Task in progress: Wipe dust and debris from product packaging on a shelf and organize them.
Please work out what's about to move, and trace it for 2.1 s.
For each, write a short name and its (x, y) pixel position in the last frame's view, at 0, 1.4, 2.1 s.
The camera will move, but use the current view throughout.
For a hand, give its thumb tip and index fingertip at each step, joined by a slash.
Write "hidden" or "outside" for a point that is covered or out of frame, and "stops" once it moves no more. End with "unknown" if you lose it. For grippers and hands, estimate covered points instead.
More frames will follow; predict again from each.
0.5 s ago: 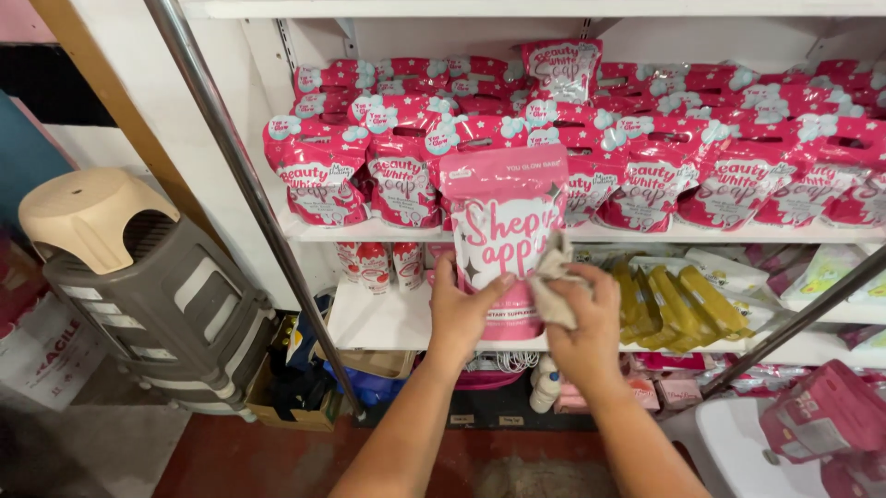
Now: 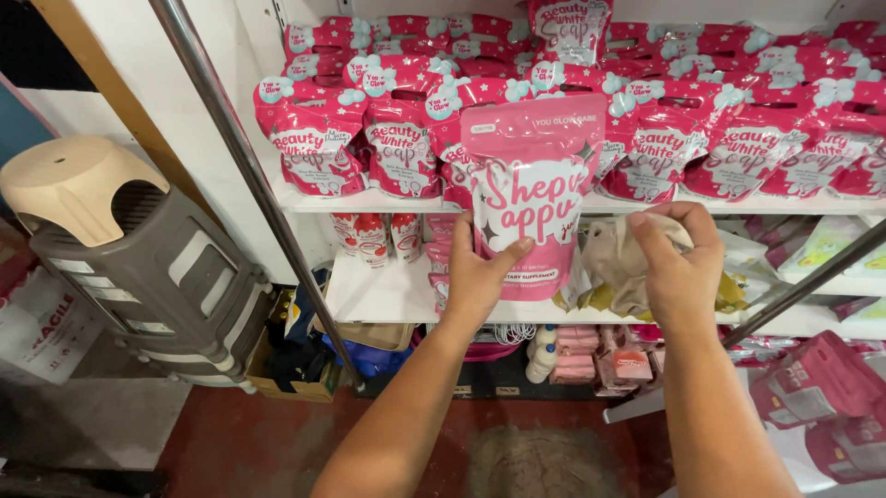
pink Shepu Appu pouch: (532, 194) (554, 210) (536, 181)
beige wiping cloth: (626, 259) (559, 235) (563, 254)
left hand: (528, 241)/(494, 208) (532, 255)/(511, 221) (502, 186)/(534, 196)
right hand: (637, 218)/(650, 219) (550, 256)/(555, 227) (544, 264)/(556, 237)

